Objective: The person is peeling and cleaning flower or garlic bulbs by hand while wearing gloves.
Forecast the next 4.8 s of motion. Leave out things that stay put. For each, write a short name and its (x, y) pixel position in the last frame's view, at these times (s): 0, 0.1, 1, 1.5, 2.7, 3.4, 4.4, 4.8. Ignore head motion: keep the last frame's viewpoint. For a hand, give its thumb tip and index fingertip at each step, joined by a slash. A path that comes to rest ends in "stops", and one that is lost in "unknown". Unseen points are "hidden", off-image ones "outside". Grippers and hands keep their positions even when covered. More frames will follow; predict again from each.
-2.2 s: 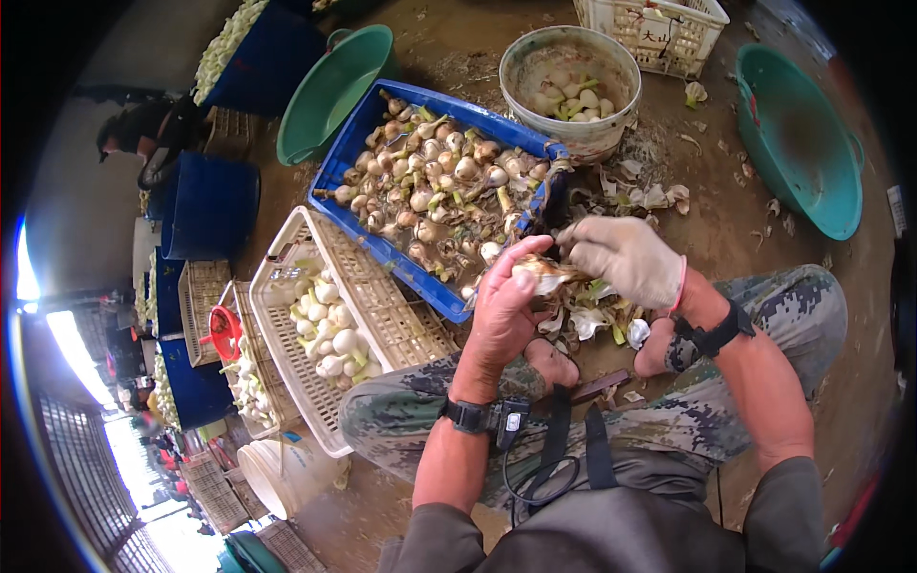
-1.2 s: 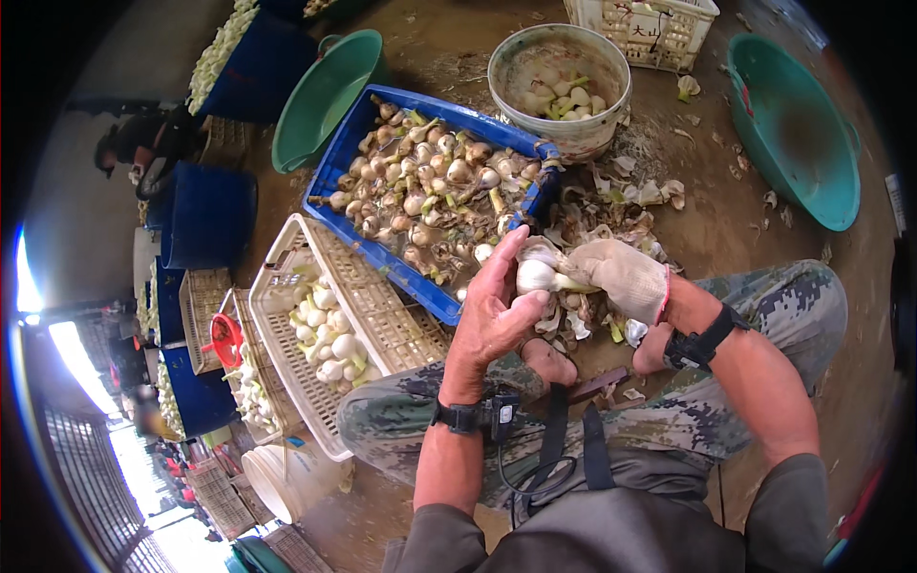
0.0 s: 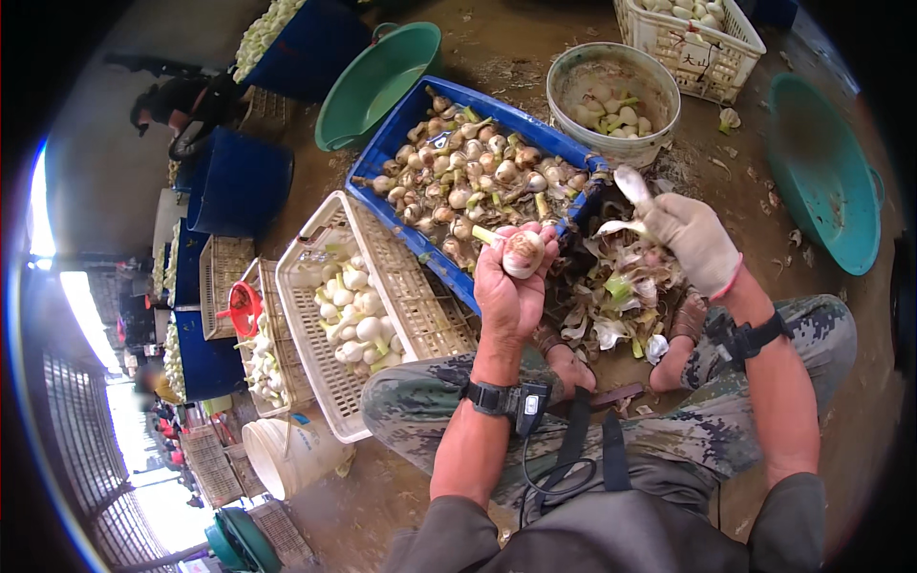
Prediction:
garlic bulb: hidden hidden hidden (516, 255) (577, 283) (579, 282) (592, 289) (597, 278)
left hand: (496, 241)/(514, 230) (501, 240)/(521, 228) (519, 245)/(507, 246) (518, 235)/(517, 246) (554, 244)/(584, 279) (548, 241)/(587, 279) (589, 259)/(587, 252) (617, 290)/(576, 221)
right hand: (646, 210)/(641, 227) (641, 235)/(657, 225) (609, 310)/(619, 301) (600, 318)/(608, 310) (596, 279)/(600, 276) (607, 270)/(606, 271) (604, 280)/(608, 263) (614, 245)/(611, 260)

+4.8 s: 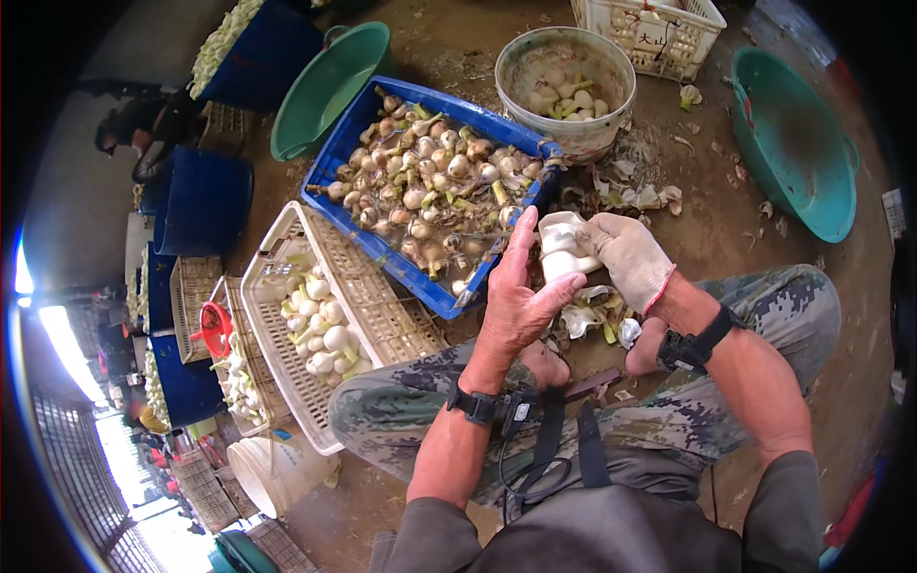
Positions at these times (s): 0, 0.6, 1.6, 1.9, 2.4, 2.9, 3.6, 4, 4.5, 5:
garlic bulb: (560, 268) (543, 251) (587, 247) (574, 250) (523, 255) (533, 250) hidden hidden hidden hidden
garlic bulb: hidden hidden hidden hidden hidden hidden hidden hidden (462, 181) (535, 271)
left hand: (582, 279)/(534, 211) (535, 239)/(537, 222) (607, 274)/(560, 212) (605, 270)/(577, 227) (500, 271)/(536, 219) (554, 247)/(534, 232) (393, 183)/(391, 175) (434, 196)/(414, 200) (444, 156)/(463, 165) (522, 229)/(538, 241)
right hand: (576, 232)/(575, 248) (595, 202)/(572, 203) (602, 208)/(615, 228) (603, 194)/(573, 195) (602, 170)/(611, 159) (577, 251)/(577, 253) (579, 281)/(590, 273) (577, 308)/(590, 302) (565, 261)/(572, 257) (557, 258)/(560, 251)

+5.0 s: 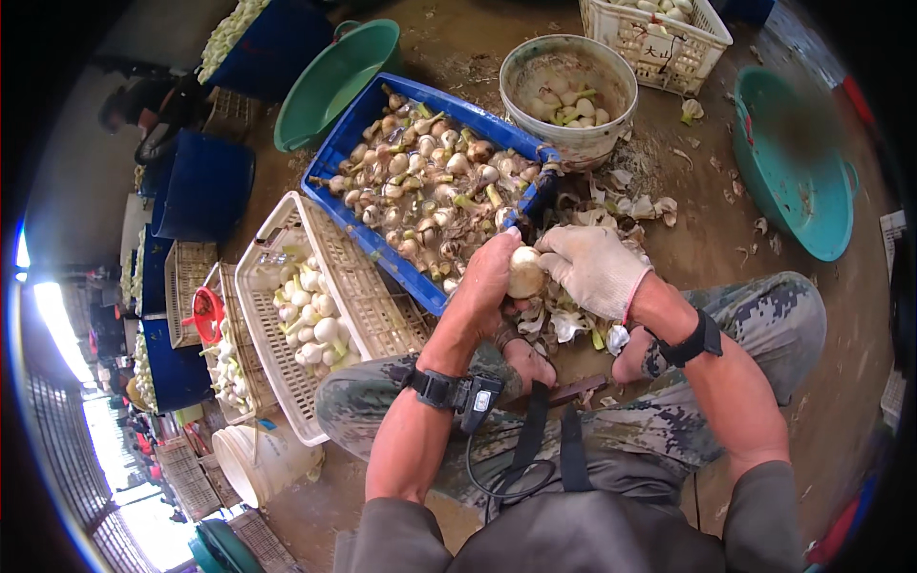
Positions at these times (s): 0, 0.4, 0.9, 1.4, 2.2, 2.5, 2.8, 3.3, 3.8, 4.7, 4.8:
garlic bulb: (524, 272) (532, 285) (537, 259) (526, 271) (535, 276) (548, 276) (536, 276) (550, 277) (542, 269) (525, 258) (558, 271)
left hand: (514, 231)/(529, 244) (517, 249)/(532, 261) (525, 248)/(522, 252) (559, 290)/(528, 238) (558, 290)/(510, 215) (572, 301)/(522, 217) (560, 293)/(511, 218) (558, 304)/(553, 233) (527, 256)/(552, 240) (522, 244)/(535, 240) (556, 256)/(553, 256)
right hand: (546, 261)/(550, 254) (551, 278)/(550, 273) (567, 244)/(568, 247) (560, 254)/(562, 257) (562, 259)/(564, 257) (568, 244)/(573, 247) (558, 251)/(554, 242) (575, 237)/(569, 244) (602, 195)/(581, 201) (549, 273)/(550, 257) (558, 279)/(552, 267)

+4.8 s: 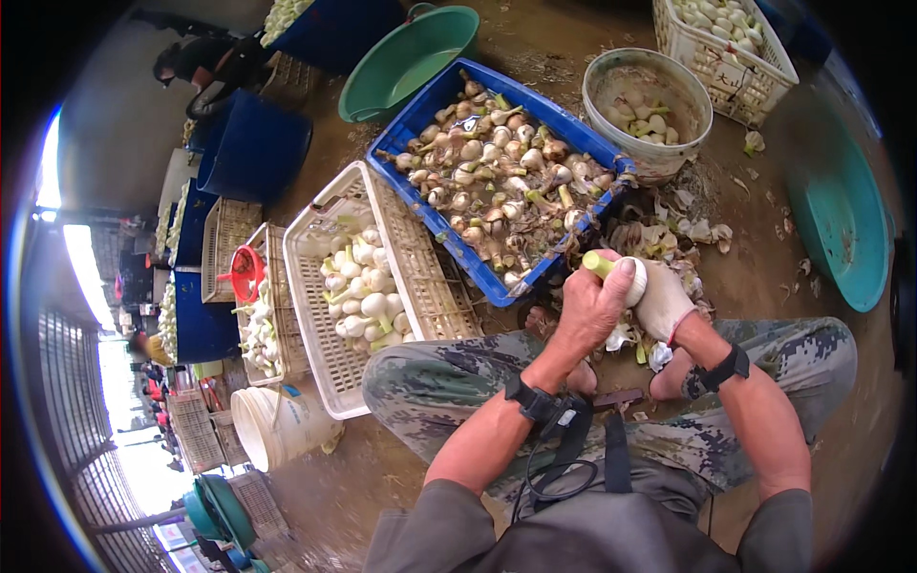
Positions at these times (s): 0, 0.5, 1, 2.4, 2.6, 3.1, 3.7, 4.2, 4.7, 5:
garlic bulb: (625, 279) (505, 235) (576, 269) hidden hidden hidden hidden hidden hidden hidden
garlic bulb: hidden hidden hidden (576, 235) (594, 270) (603, 276) (603, 262) (588, 265) (618, 278) (596, 254)
left hand: (627, 264)/(620, 264) (467, 217)/(512, 216) (563, 232)/(571, 255) (565, 239)/(571, 205) (593, 281)/(594, 248) (601, 287)/(603, 246) (598, 269)/(593, 230) (574, 241)/(590, 239) (638, 285)/(618, 235) (577, 235)/(592, 220)
right hand: (622, 287)/(616, 275) (626, 299)/(634, 295) (621, 299)/(629, 301) (619, 252)/(613, 247) (620, 262)/(616, 257) (628, 272)/(630, 271) (634, 256)/(623, 264) (683, 221)/(682, 221) (644, 234)/(640, 251) (680, 212)/(665, 219)

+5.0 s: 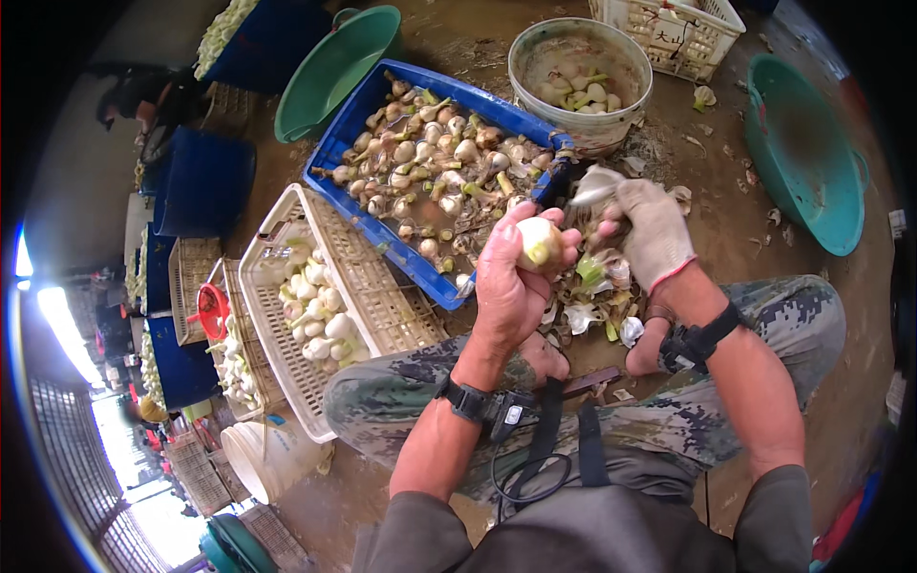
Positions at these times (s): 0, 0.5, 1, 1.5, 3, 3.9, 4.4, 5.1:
garlic bulb: (536, 242) (546, 245) (547, 235) (506, 232) hidden hidden hidden hidden
garlic bulb: hidden hidden hidden hidden hidden (515, 200) (539, 232) (546, 253)
left hand: (510, 227)/(528, 206) (528, 233)/(536, 218) (524, 229)/(537, 215) (472, 219)/(509, 208) (348, 204)/(356, 196) (478, 191)/(477, 185) (549, 257)/(530, 221) (553, 270)/(540, 233)
right hand: (625, 183)/(609, 193) (559, 252)/(582, 244) (577, 225)/(573, 231) (594, 214)/(577, 225) (587, 306)/(583, 298) (561, 222)/(545, 221) (561, 233)/(552, 219) (572, 236)/(573, 237)

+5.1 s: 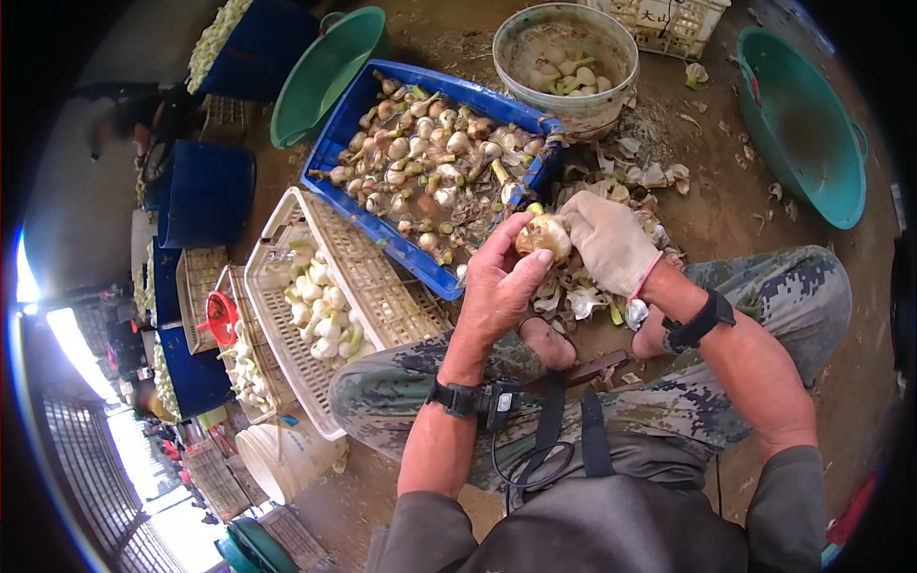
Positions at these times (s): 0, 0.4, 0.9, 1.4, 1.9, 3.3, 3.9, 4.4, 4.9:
garlic bulb: (543, 239) (532, 239) (533, 251) (550, 251) (535, 237) (607, 80) stops
garlic bulb: hidden hidden hidden hidden hidden hidden (494, 175) (542, 235) (547, 237)
left hand: (547, 255)/(533, 218) (506, 224)/(522, 212) (510, 227)/(526, 227) (564, 260)/(519, 192) (521, 226)/(520, 212) (495, 153)/(475, 165) (504, 185)/(493, 159) (553, 256)/(542, 208) (558, 260)/(544, 212)
right hand: (565, 219)/(566, 221) (567, 221)/(565, 222) (560, 244)/(557, 213) (566, 217)/(559, 230) (565, 214)/(539, 211) (574, 308)/(581, 301) (563, 227)/(564, 224) (570, 234)/(568, 231) (573, 228)/(570, 227)

